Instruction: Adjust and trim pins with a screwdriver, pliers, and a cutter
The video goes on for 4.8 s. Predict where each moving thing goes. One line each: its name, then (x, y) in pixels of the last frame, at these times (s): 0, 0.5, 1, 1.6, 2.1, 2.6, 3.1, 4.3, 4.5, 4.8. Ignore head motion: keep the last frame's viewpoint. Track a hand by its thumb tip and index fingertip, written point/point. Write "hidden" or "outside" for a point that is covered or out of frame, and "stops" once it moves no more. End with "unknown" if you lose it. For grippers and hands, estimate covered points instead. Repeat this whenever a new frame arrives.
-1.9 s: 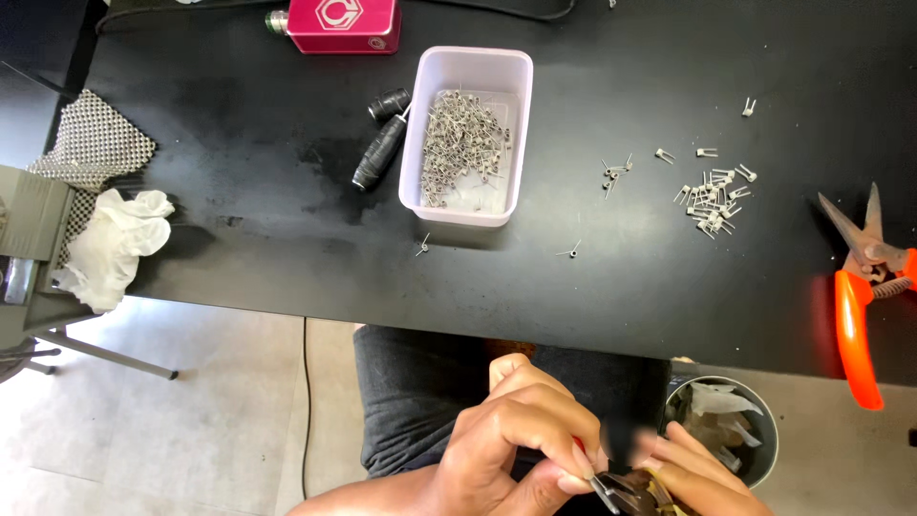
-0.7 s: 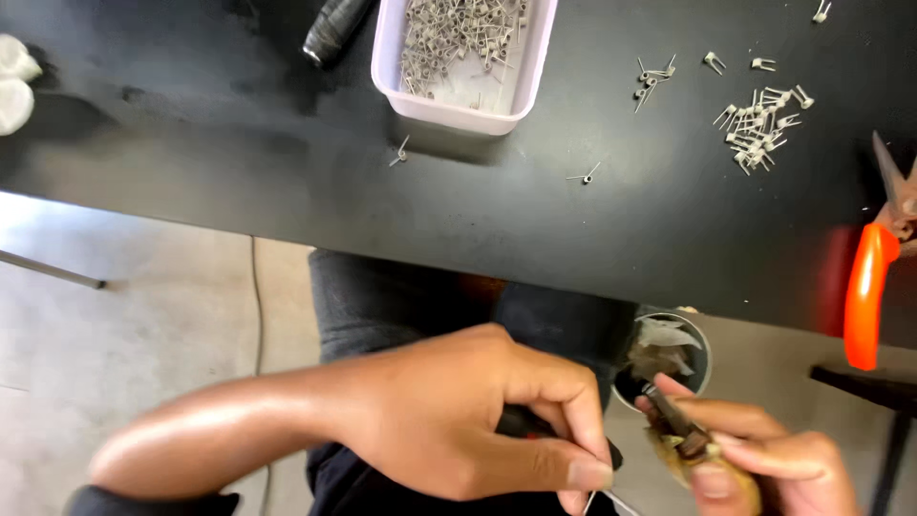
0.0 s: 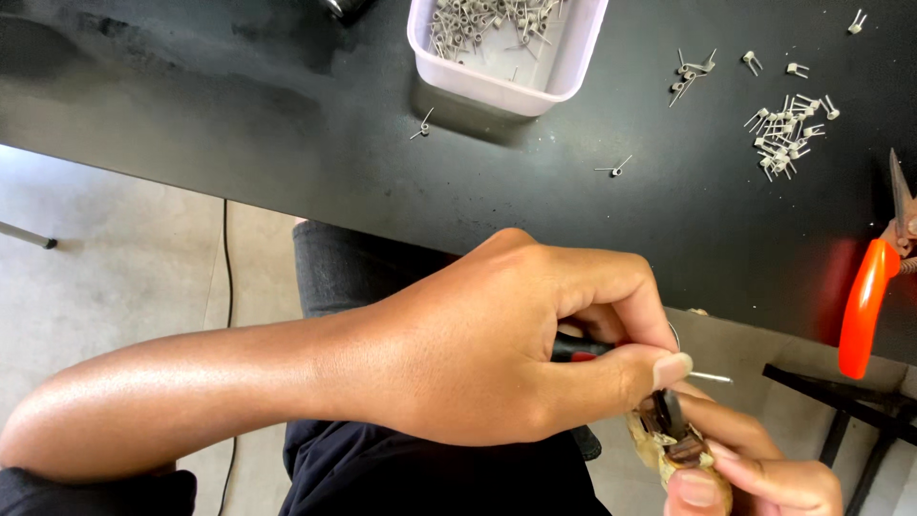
red and black screwdriver: (609, 357) (627, 348) (637, 359) (620, 378) (566, 428) (608, 459) (622, 455) (617, 426) (609, 431) (598, 418)
pliers with yellowish handles: (676, 447) (681, 443) (704, 443) (677, 465) (744, 499) hidden hidden outside outside (711, 515)
left hand: (669, 367)/(658, 380) (684, 352)/(659, 365) (705, 362)/(691, 371) (691, 383)/(672, 389) (606, 512)/(657, 458) outside/(599, 495) outside/(695, 505) (660, 509)/(695, 484) (659, 506)/(684, 488) (670, 494)/(686, 476)
right hand: (695, 483)/(716, 466) (689, 461)/(717, 462) (712, 467)/(744, 469) (720, 483)/(728, 456) (800, 448)/(701, 476) outside (601, 466)/(671, 509) (661, 511)/(718, 498) (622, 492)/(693, 499) (653, 512)/(697, 473)

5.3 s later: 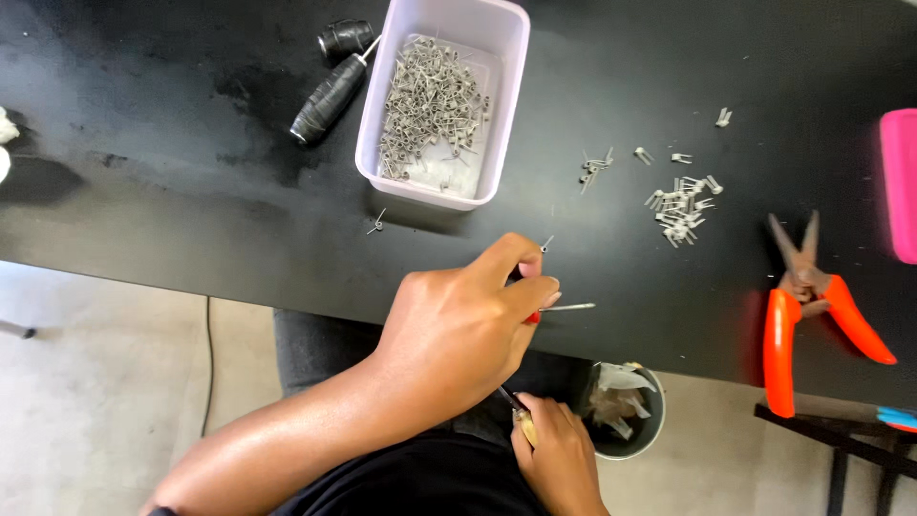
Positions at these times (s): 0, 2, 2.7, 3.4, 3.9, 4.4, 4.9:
red and black screwdriver: (533, 314) hidden (508, 403) (550, 369) (626, 323) (622, 330) (623, 300)
pliers with yellowish handles: (526, 421) (538, 442) stops
orange-handled cutter: (807, 294) (807, 294) (807, 294) (823, 302) (685, 382) (684, 391) (778, 382)
small two-legged metal coil pin: hidden (591, 338) (577, 415) (634, 372) (698, 325) (700, 336) (700, 302)
right hand: (518, 418)/(521, 396) (596, 316)/(596, 312) (594, 416)/(632, 413) (794, 325)/(862, 283) (679, 437)/(729, 361) (677, 445)/(716, 374) (771, 412)/(847, 355)

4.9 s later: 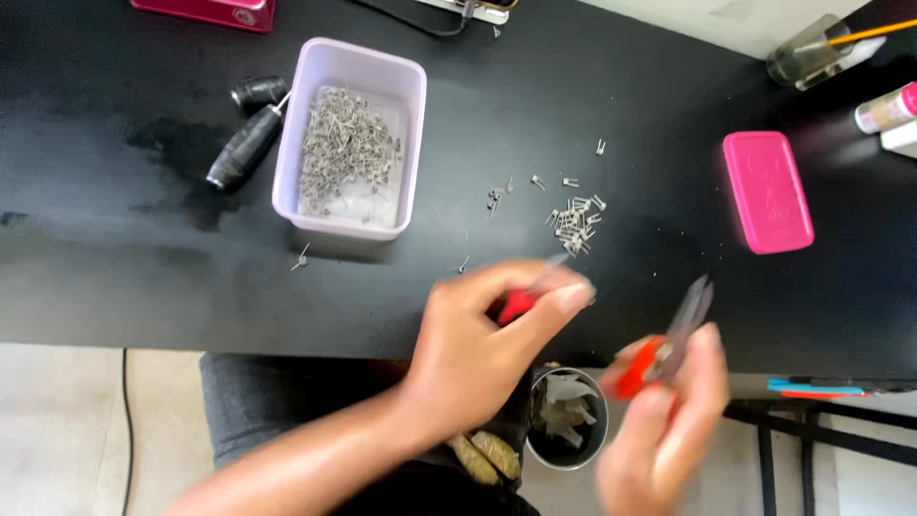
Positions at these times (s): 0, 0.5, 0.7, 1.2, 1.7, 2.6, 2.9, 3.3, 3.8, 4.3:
red and black screwdriver: (519, 302) (466, 281) (398, 352) (370, 375) (405, 422) (446, 476) (450, 479) (437, 400) (455, 399) (443, 397)
pliers with yellowish handles: (480, 451) (480, 451) (480, 451) (480, 451) (480, 451) (480, 451) (473, 452) (464, 454) (474, 455) (545, 450)
orange-handled cutter: (658, 360) (686, 272) stops
small two-legged metal coil pin: (589, 300) (561, 171) stops
small two-legged metal coil pin: (461, 268) (461, 268) (461, 268) (457, 257) (515, 393) (537, 442) (532, 453) (495, 384) (499, 387) (497, 379)
left hand: (574, 288)/(574, 293) (524, 269)/(538, 244) (452, 329)/(468, 320) (416, 355)/(438, 347) (429, 429)/(432, 397) (469, 478)/(478, 462) (475, 476)/(488, 458) (469, 391)/(473, 402) (479, 383)/(481, 401) (472, 388)/(476, 384)
right hand: (651, 384)/(700, 329) (649, 280)/(673, 240) (497, 281)/(490, 272) (459, 261)/(461, 267) (515, 406)/(510, 396) (529, 459)/(561, 457) (518, 469)/(567, 480) (467, 445)/(469, 423) (475, 472)/(464, 427) (547, 453)/(562, 443)

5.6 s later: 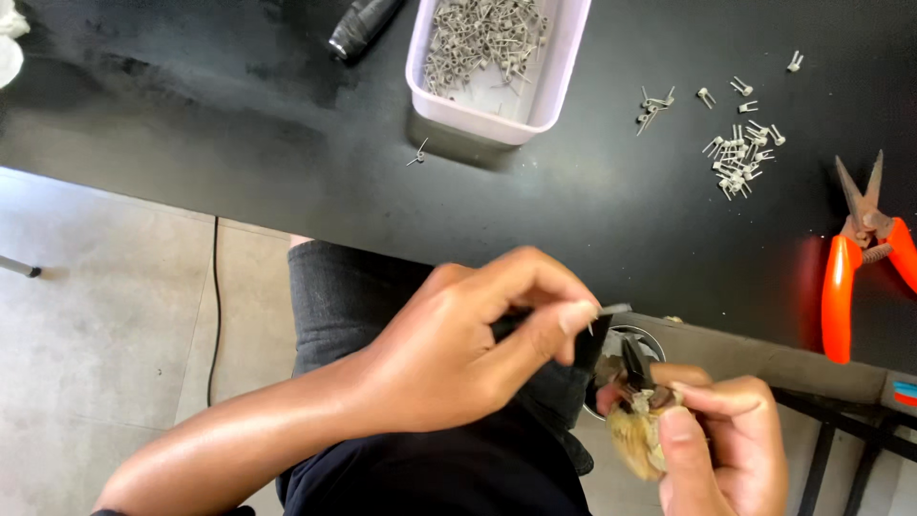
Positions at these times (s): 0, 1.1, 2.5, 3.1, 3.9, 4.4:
red and black screwdriver: (545, 315) (581, 328) (588, 340) (595, 321) hidden hidden
pliers with yellowish handles: (643, 413) (640, 398) (654, 413) (655, 420) stops
small two-legged metal coil pin: (595, 315) (604, 315) (617, 335) (622, 323) (614, 320) (611, 344)
left hand: (580, 308)/(580, 314) (581, 313)/(604, 321) (599, 328)/(620, 334) (610, 308)/(620, 300) (593, 315)/(613, 307) (582, 328)/(611, 334)
right hand: (670, 413)/(681, 406) (638, 411)/(660, 417) (647, 427)/(673, 418) (636, 424)/(672, 433) (650, 437)/(677, 438) (646, 437)/(672, 430)

